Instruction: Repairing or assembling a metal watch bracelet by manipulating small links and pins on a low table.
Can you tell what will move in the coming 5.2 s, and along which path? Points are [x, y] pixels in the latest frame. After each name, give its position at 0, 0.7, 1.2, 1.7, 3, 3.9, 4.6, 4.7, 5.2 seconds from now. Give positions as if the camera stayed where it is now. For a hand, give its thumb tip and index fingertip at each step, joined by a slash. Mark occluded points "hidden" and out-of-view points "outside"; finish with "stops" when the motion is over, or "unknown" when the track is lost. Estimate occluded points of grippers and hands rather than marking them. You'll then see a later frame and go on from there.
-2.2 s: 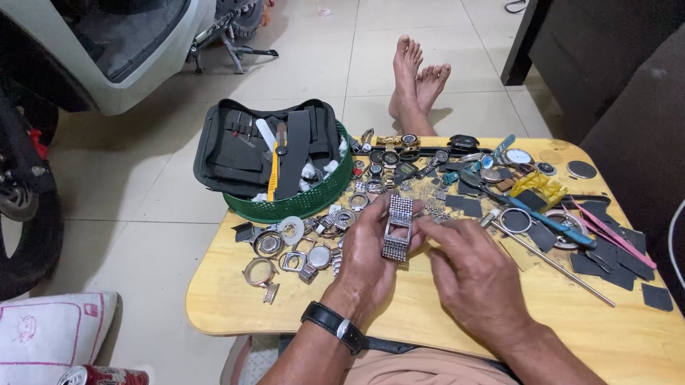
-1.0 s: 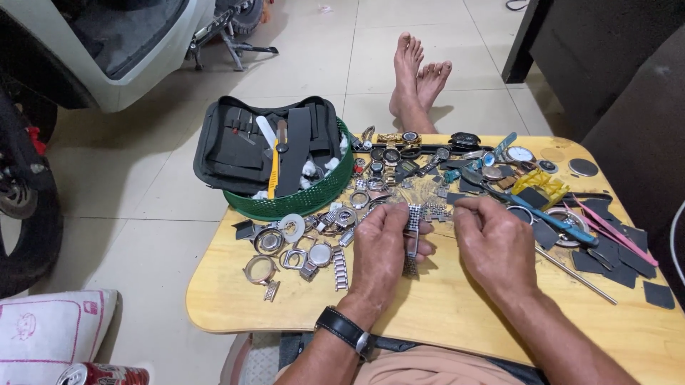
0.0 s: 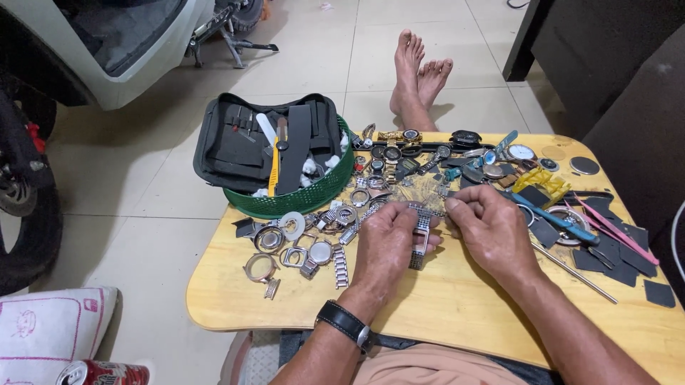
silver watch with metal link bracelet: [420, 235] [426, 238] [429, 241] [433, 241] [431, 243] [428, 245] [405, 230] stops
small silver bracelet link section: [445, 211] [444, 215] [434, 212] [435, 216] [438, 214] [437, 219] [425, 213] [425, 214] hidden
left hand: [408, 214]/[420, 213] [416, 216]/[424, 221] [429, 222]/[433, 226] [439, 230]/[439, 230] [436, 222]/[439, 227] [429, 225]/[433, 228] [390, 207]/[397, 209] stops
right hand: [450, 208]/[451, 206] [457, 210]/[463, 199] [441, 215]/[443, 201] [446, 226]/[432, 204] [441, 211]/[448, 200] [432, 233]/[436, 206] [432, 226]/[435, 219] [433, 226]/[435, 222] [455, 219]/[459, 207]

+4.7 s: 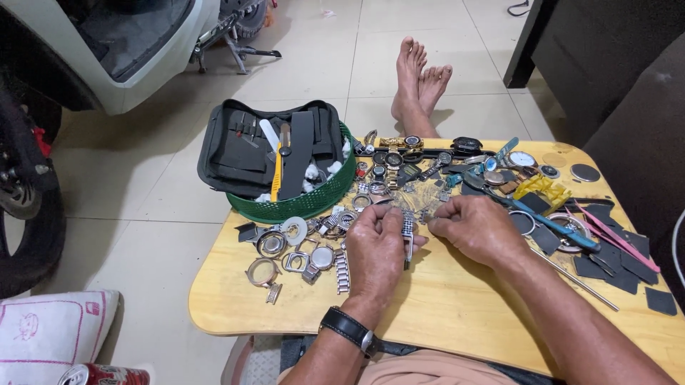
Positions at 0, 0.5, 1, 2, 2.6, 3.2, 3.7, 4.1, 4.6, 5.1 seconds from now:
silver watch with metal link bracelet: [408, 235] [410, 234] [409, 234] [409, 236] [408, 234] [411, 235] [417, 234] stops
left hand: [393, 213]/[400, 215] [396, 212]/[401, 215] [394, 212]/[401, 214] [394, 212]/[401, 216] [394, 211]/[401, 214] [395, 211]/[402, 216] [404, 217]/[410, 220] [418, 217]/[422, 220] stops
right hand: [434, 231]/[436, 226] [456, 223]/[460, 211] [444, 232]/[441, 231] [440, 231]/[443, 235] [468, 237]/[456, 225] [454, 233]/[430, 223] [475, 224]/[457, 204] [454, 228]/[458, 218] [440, 232]/[446, 218] [448, 228]/[456, 214]

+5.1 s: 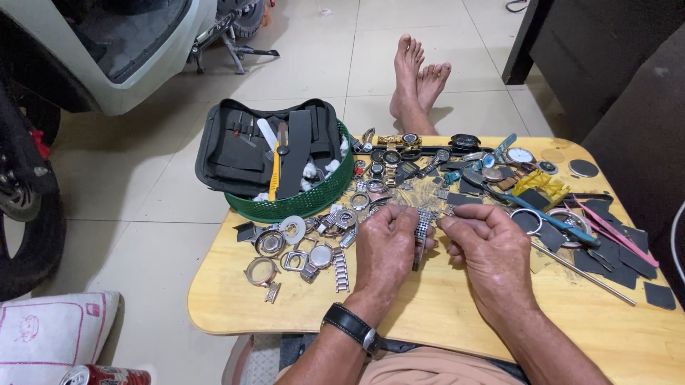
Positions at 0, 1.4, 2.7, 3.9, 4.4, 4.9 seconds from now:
left hand: [415, 216]/[420, 223] [416, 217]/[422, 226] [422, 223]/[430, 234] [412, 216]/[416, 227] stops
right hand: [447, 226]/[455, 212] [443, 232]/[451, 213] [444, 227]/[443, 213] [444, 226]/[434, 225] [445, 224]/[446, 218] [449, 227]/[457, 219]

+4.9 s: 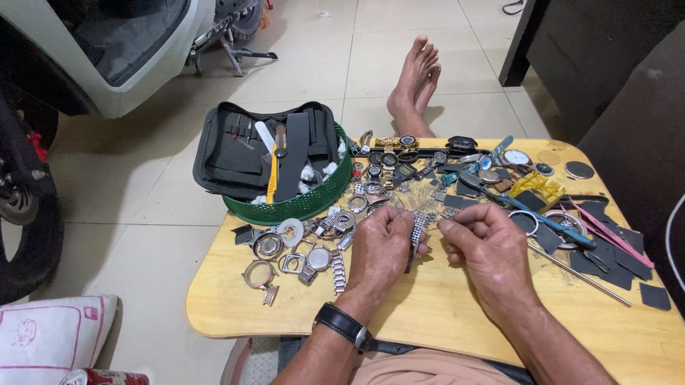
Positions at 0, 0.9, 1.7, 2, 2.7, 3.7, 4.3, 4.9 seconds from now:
silver watch with metal link bracelet: [415, 236] [417, 237] [416, 235] [417, 235] [416, 235] [419, 235] [428, 230] [428, 237]
left hand: [409, 218]/[414, 228] [405, 218]/[413, 227] [402, 217]/[412, 226] [404, 218]/[412, 226] [404, 217]/[412, 227] [409, 221]/[418, 232] [423, 225]/[435, 225] [431, 239]/[434, 240]
right hand: [446, 229]/[455, 221] [437, 227]/[451, 222] [438, 230]/[451, 222] [436, 231]/[450, 224] [438, 230]/[449, 223] [448, 224]/[444, 212] [441, 228]/[437, 216] [507, 212]/[507, 237]

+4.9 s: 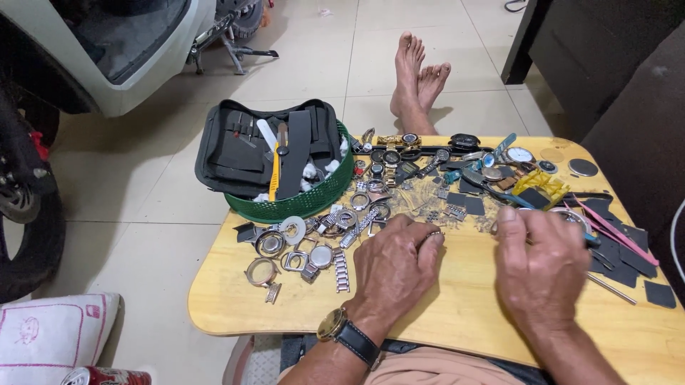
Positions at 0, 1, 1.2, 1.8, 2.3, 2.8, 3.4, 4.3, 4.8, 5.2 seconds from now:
silver watch with metal link bracelet: [430, 236] [428, 241] [428, 241] [428, 241] [428, 242] [427, 241] [426, 238] [385, 202] stops
small metal hammer: [592, 278] [544, 252] [544, 255] [512, 264] [505, 268] [505, 268] [544, 268] hidden hidden hidden
left hand: [433, 238]/[436, 239] [430, 242]/[431, 244] [432, 243]/[431, 244] [433, 244]/[432, 243] [432, 244]/[431, 241] [432, 244]/[432, 241] [435, 239]/[432, 236] [406, 213]/[401, 200] [397, 201]/[399, 199] [396, 202]/[399, 201]
right hand: [510, 211]/[509, 236] [523, 245]/[529, 232] [517, 242]/[523, 238] [483, 251]/[486, 247] [471, 250]/[471, 247] [472, 247]/[471, 245] [515, 225]/[519, 227] [472, 205]/[471, 191] [442, 234]/[442, 231] [454, 222]/[449, 221]

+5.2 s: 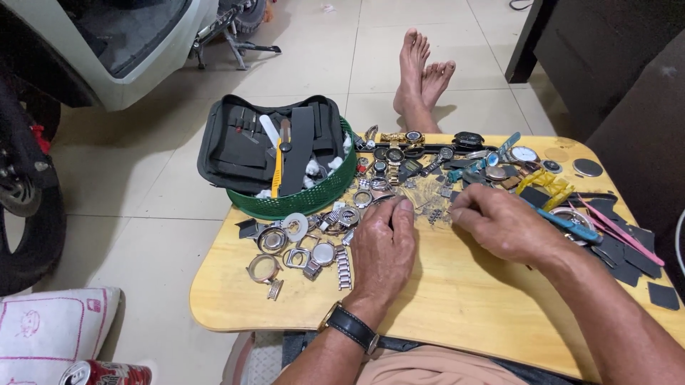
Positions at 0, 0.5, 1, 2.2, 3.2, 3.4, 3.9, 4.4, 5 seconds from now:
left hand: [400, 201]/[403, 199] [406, 203]/[406, 202] [408, 208]/[407, 205] [408, 208]/[407, 204] [408, 209]/[403, 202] [410, 208]/[405, 203] [411, 210]/[406, 203] [396, 197]/[394, 198] [396, 199]/[396, 202]
right hand: [457, 221]/[452, 220] [449, 229]/[445, 217] [479, 205]/[478, 201] [478, 211]/[488, 219] [494, 198]/[500, 195] [510, 188]/[513, 169] [496, 187]/[501, 180] [434, 211]/[428, 206] [446, 207]/[444, 208]

